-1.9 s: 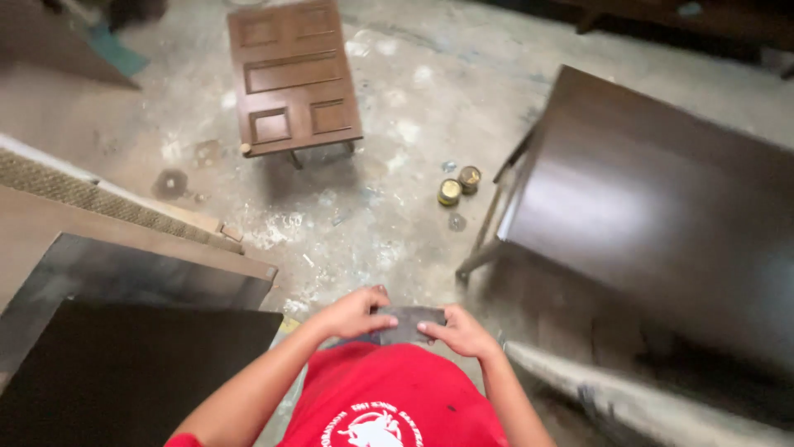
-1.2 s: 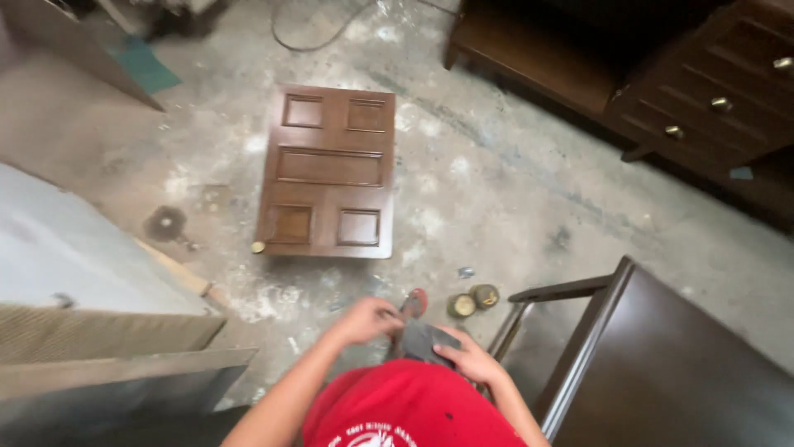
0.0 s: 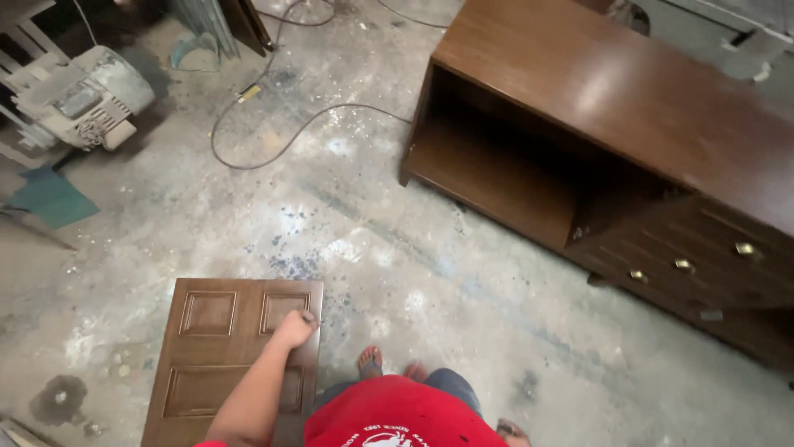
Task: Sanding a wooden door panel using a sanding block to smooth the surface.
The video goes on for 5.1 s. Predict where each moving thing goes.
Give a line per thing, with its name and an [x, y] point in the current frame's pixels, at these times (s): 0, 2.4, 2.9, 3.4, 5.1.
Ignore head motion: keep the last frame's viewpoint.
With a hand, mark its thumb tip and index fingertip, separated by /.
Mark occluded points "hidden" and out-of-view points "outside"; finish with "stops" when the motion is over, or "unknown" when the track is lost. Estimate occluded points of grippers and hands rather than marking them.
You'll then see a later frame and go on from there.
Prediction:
folded gray sandpaper: hidden hidden hidden [337, 317] [375, 299]
right hand: [491, 415]/[495, 403] [349, 317]/[339, 313] [339, 308]/[328, 303] [350, 311]/[342, 312] [376, 302]/[372, 299]

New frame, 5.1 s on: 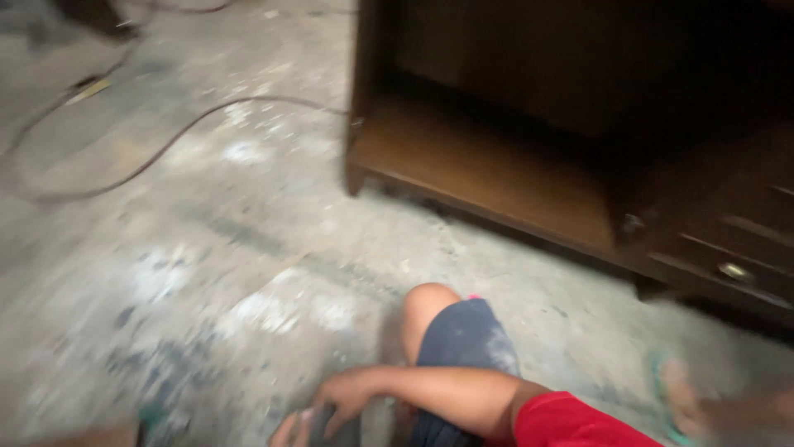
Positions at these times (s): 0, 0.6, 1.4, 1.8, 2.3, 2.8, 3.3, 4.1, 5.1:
folded gray sandpaper: [325, 425] [284, 422] outside outside outside outside outside hidden outside
left hand: [309, 410]/[311, 411] outside/[256, 436] outside outside outside outside outside unknown
right hand: [326, 438]/[318, 429] [302, 424]/[287, 405] outside outside outside outside/[244, 446] [273, 424]/[273, 413] [310, 396]/[308, 382] outside

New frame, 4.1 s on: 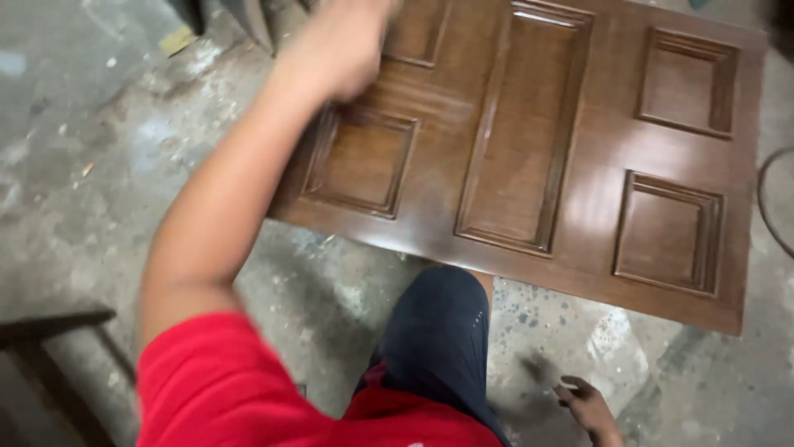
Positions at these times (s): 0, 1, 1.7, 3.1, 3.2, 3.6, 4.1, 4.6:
folded gray sandpaper: hidden [549, 47] [546, 170] [547, 33] [550, 36] [535, 96] [585, 326] [623, 230]
right hand: [555, 383]/[558, 379] [513, 311]/[516, 291] [501, 294]/[493, 257] [486, 300]/[478, 266] [485, 301]/[478, 266] [475, 300]/[465, 267] [602, 405]/[603, 362] [611, 263]/[633, 251]

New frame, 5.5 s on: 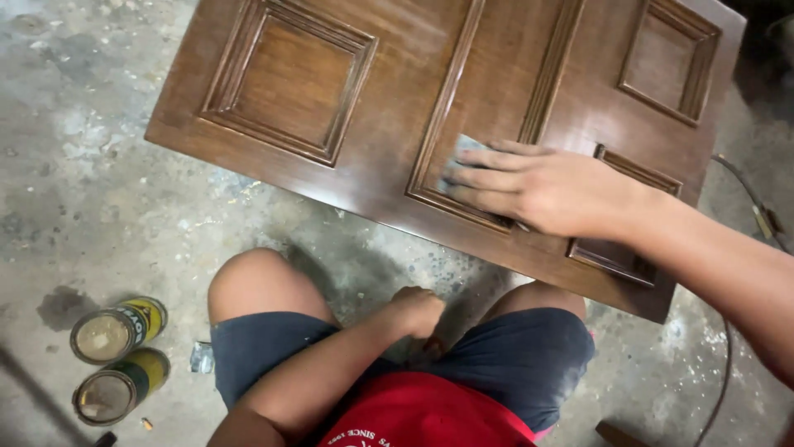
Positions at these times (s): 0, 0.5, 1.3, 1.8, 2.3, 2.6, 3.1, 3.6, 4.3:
folded gray sandpaper: [471, 171] [477, 140] [456, 162] [457, 154] [465, 161] [449, 149] [486, 130] [495, 97] [565, 366]
left hand: [429, 320]/[429, 320] [435, 313]/[435, 314] [424, 312]/[437, 311] [422, 314]/[451, 289] [421, 311]/[453, 284] [424, 310]/[448, 289] [449, 299]/[447, 288] [479, 280]/[480, 265] [538, 392]/[597, 337]
right hand: [489, 208]/[455, 193] [516, 167]/[460, 151] [473, 217]/[435, 184] [473, 195]/[445, 166] [482, 208]/[449, 184] [462, 193]/[433, 171] [493, 168]/[467, 147] [498, 132]/[482, 117] [576, 344]/[580, 333]

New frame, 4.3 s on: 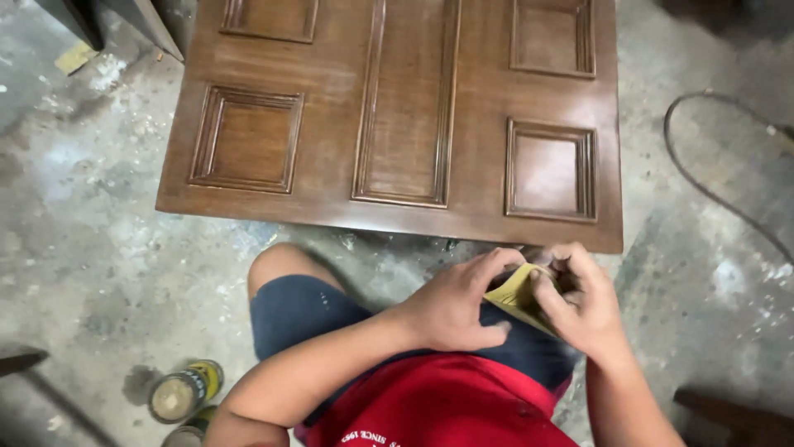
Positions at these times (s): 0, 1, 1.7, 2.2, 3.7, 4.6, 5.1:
folded gray sandpaper: [521, 296] [396, 158] [504, 173] [490, 170] [481, 234] [664, 232] [557, 199]
left hand: [499, 322]/[527, 258] [368, 166]/[406, 179] [445, 194]/[519, 153] [549, 229]/[497, 156] [472, 283]/[500, 224] [364, 273]/[343, 221] [170, 222]/[122, 198]
right hand: [534, 278]/[532, 267] [445, 337]/[452, 314] [439, 326]/[436, 300] [420, 336]/[414, 314] [435, 335]/[423, 316] [665, 261]/[690, 281] [555, 220]/[525, 192]

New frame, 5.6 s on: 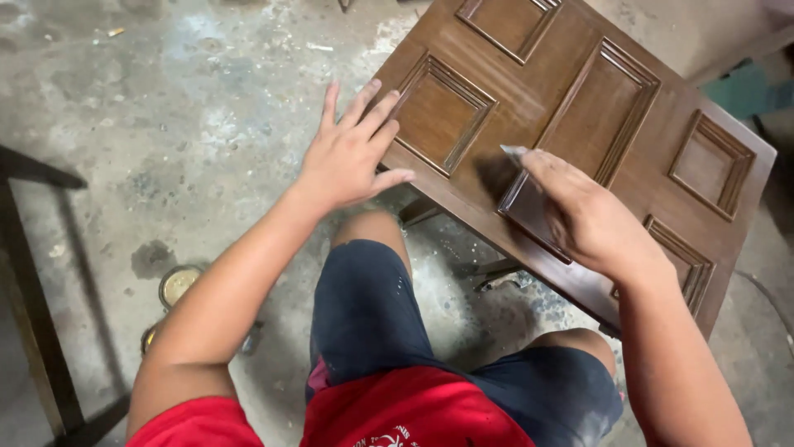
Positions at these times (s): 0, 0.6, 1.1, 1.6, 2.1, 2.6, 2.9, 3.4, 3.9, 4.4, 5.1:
folded gray sandpaper: [526, 166] [543, 162] [446, 124] [425, 120] [415, 117] [435, 127] [454, 129] [438, 108] [422, 101] [438, 113] [421, 126]
left hand: [422, 181]/[397, 127] [470, 204]/[455, 132] [334, 173]/[317, 144] [346, 123]/[345, 108] [344, 129]/[346, 122] [353, 133]/[343, 119] [353, 131]/[352, 117] [353, 128]/[354, 107] [350, 131]/[343, 106] [349, 132]/[339, 108] [350, 127]/[357, 111]
right hand: [558, 201]/[525, 159] [574, 218]/[542, 157] [464, 170]/[426, 134] [441, 168]/[412, 139] [427, 162]/[403, 141] [438, 153]/[420, 130] [485, 178]/[433, 135] [463, 139]/[422, 114] [443, 127]/[416, 112] [465, 145]/[413, 111] [439, 158]/[399, 131]

